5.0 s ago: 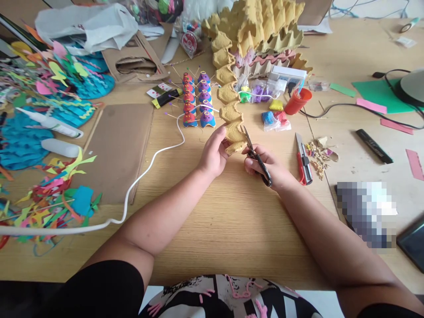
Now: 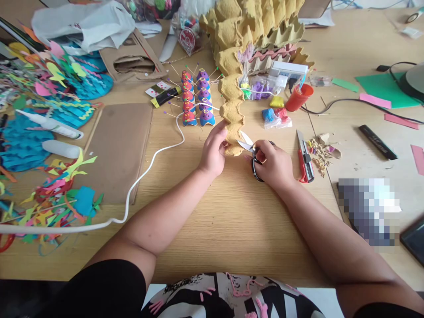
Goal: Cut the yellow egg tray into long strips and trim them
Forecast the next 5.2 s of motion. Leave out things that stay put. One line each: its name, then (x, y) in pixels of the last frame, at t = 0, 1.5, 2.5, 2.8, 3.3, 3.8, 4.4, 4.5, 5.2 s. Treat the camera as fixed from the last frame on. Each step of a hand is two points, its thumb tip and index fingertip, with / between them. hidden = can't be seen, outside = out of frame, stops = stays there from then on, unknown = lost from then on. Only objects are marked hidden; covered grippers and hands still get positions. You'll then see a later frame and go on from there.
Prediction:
long yellow egg tray strip: (231, 85) (227, 86) (226, 86) (229, 83) (222, 81) (223, 82) (216, 80) (209, 78) (204, 80)
left hand: (225, 127)/(234, 117) (220, 124)/(227, 115) (225, 125)/(231, 115) (229, 127)/(231, 115) (224, 126)/(228, 116) (225, 127)/(229, 118) (227, 129)/(225, 117) (228, 130)/(223, 118) (237, 134)/(226, 130)

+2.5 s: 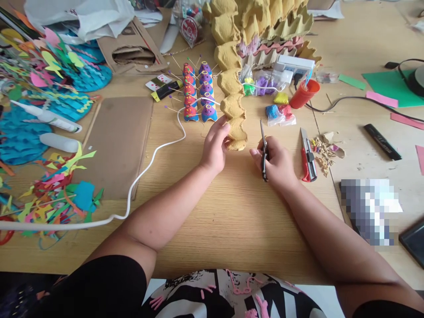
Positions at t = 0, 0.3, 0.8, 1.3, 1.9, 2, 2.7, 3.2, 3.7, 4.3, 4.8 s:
long yellow egg tray strip: (231, 79) (234, 77) (227, 75) (228, 75) (221, 73) (213, 70) (208, 73) (206, 66) (194, 56) (184, 54) (191, 56)
left hand: (229, 121)/(234, 111) (233, 123)/(235, 111) (228, 122)/(232, 112) (228, 123)/(232, 114) (231, 125)/(229, 113) (232, 126)/(226, 113) (241, 131)/(229, 127) (241, 129)/(230, 126) (239, 130)/(228, 129) (239, 131)/(229, 119) (230, 127)/(225, 124)
right hand: (249, 151)/(259, 151) (248, 157)/(255, 149) (248, 154)/(259, 144) (250, 154)/(255, 147) (249, 151)/(256, 147) (249, 151)/(257, 146) (250, 148)/(259, 144) (249, 148)/(257, 146) (252, 146)/(258, 144) stops

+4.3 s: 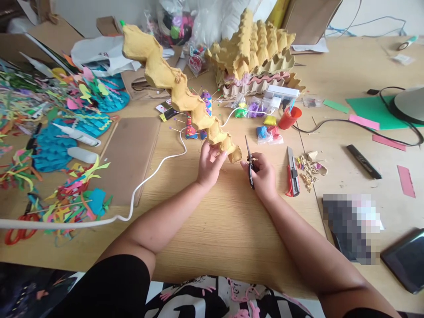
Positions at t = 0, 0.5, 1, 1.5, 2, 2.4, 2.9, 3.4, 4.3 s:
long yellow egg tray strip: (184, 95) (189, 96) (213, 106) (216, 108) (215, 109) (214, 108) (216, 107) (213, 106) hidden
left hand: (227, 151)/(220, 140) (219, 147)/(217, 144) (214, 145)/(223, 138) (213, 146)/(224, 138) (212, 145)/(222, 138) (213, 144)/(222, 135) (217, 145)/(225, 138) (216, 145)/(225, 138) unknown

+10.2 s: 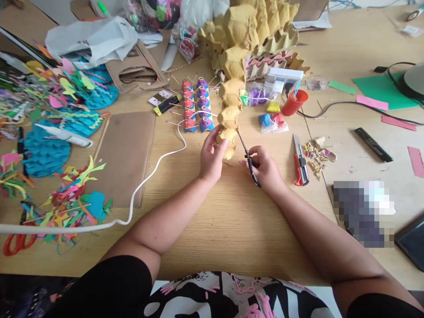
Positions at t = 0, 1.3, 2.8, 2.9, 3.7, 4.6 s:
long yellow egg tray strip: (232, 90) (253, 92) (258, 91) (258, 92) (266, 92) (265, 88)

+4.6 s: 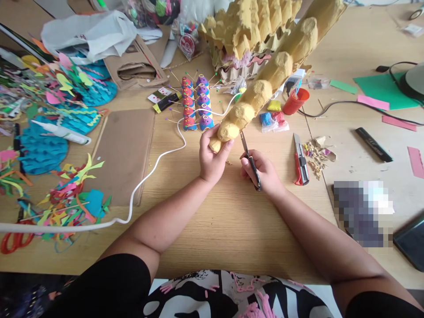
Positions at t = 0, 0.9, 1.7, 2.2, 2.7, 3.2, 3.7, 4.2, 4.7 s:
long yellow egg tray strip: (266, 86) (265, 85) (264, 86) (261, 85) (258, 86) (255, 85) (260, 89) (262, 112) (249, 143)
left hand: (233, 142)/(219, 127) (233, 140)/(219, 127) (233, 140)/(219, 127) (232, 139)/(219, 127) (230, 137)/(218, 127) (228, 136)/(215, 127) (227, 135)/(214, 129) (214, 127)/(211, 126) (217, 130)/(222, 132)
right hand: (238, 160)/(243, 161) (237, 161)/(241, 162) (236, 162)/(240, 163) (234, 161)/(240, 163) (233, 159)/(240, 162) (233, 164)/(240, 164) (239, 159)/(244, 160) (236, 162)/(242, 162) (232, 167)/(238, 162)

